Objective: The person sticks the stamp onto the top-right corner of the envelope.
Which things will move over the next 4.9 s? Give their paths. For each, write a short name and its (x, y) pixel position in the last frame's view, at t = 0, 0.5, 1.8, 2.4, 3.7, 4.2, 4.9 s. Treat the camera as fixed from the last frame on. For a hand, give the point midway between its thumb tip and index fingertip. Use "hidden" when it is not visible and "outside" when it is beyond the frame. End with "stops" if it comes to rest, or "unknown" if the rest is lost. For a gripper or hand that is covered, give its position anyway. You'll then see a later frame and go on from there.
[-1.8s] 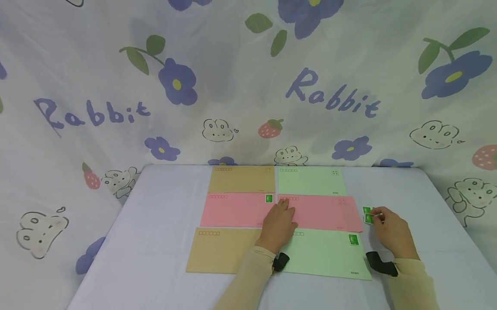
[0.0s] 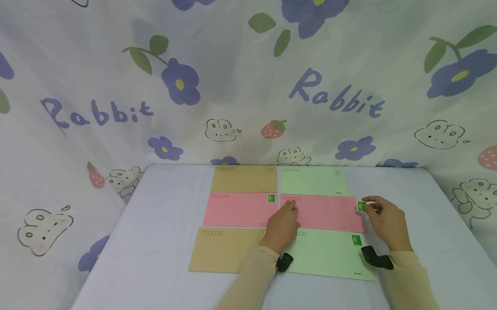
green postage stamp: (362, 207) (357, 204) (350, 201) (347, 201) stops
right hand: (359, 202) (355, 200) (347, 197) (344, 196) stops

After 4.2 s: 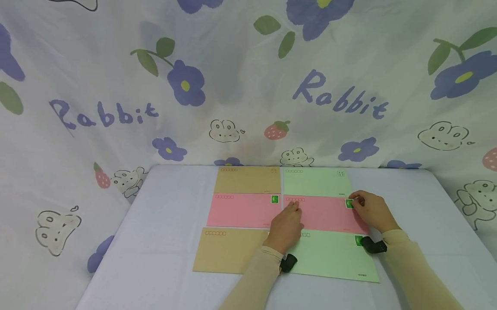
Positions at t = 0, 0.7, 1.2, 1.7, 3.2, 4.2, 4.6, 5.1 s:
right hand: (346, 201) (346, 199) (347, 197) (351, 198) (368, 204) (369, 212) stops

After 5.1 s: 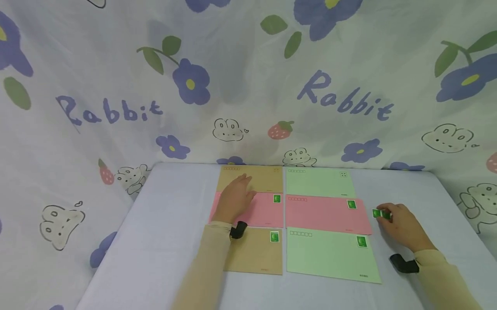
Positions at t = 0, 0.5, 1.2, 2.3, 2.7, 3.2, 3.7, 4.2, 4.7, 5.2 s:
green postage stamp: (377, 214) (377, 214) (377, 214) (376, 211) (374, 209) (368, 207) (358, 205) (347, 200) (339, 195) (332, 193)
left hand: (245, 185) (236, 181) (233, 175) (234, 180) (234, 180) unknown
right hand: (372, 216) (373, 215) (372, 215) (374, 209) (372, 207) (366, 205) (356, 201) (343, 198) (335, 193) (327, 191)

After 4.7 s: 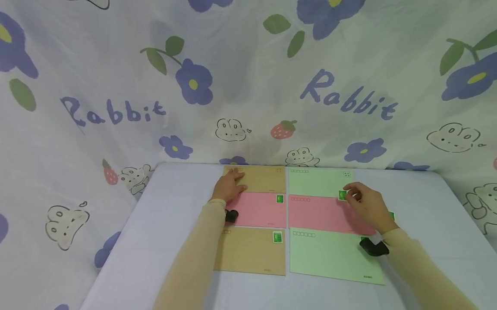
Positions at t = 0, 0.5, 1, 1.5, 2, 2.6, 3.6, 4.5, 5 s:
green postage stamp: (342, 195) (335, 193) (328, 189) (318, 185) (310, 182) (301, 180) (286, 173) (282, 169) (280, 168)
right hand: (339, 193) (331, 191) (324, 187) (314, 183) (305, 180) (295, 176) (280, 171) (276, 167) (274, 167)

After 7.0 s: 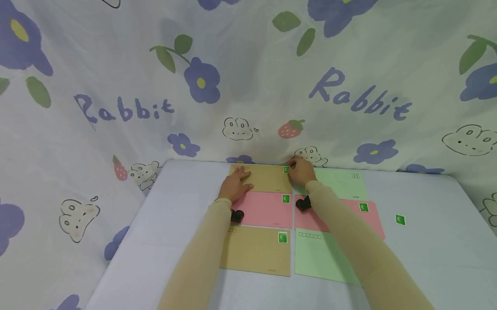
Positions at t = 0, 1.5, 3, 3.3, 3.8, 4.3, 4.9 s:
right hand: (281, 167) (280, 167) (298, 165) (304, 167) (319, 172) (334, 176) (354, 180)

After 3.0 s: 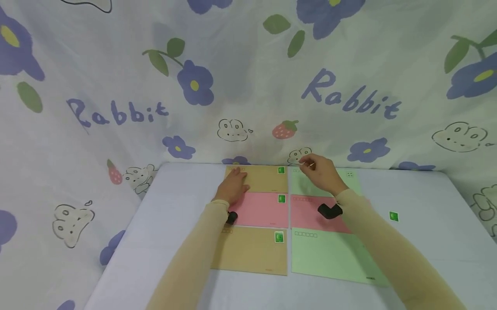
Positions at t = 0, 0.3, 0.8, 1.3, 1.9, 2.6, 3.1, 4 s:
left hand: (239, 181) (240, 181) (247, 174) (262, 177) (281, 179) (291, 179) (294, 181) (298, 183)
right hand: (292, 165) (298, 167) (313, 171) (327, 175) (348, 179) (372, 184) (383, 193) (389, 206)

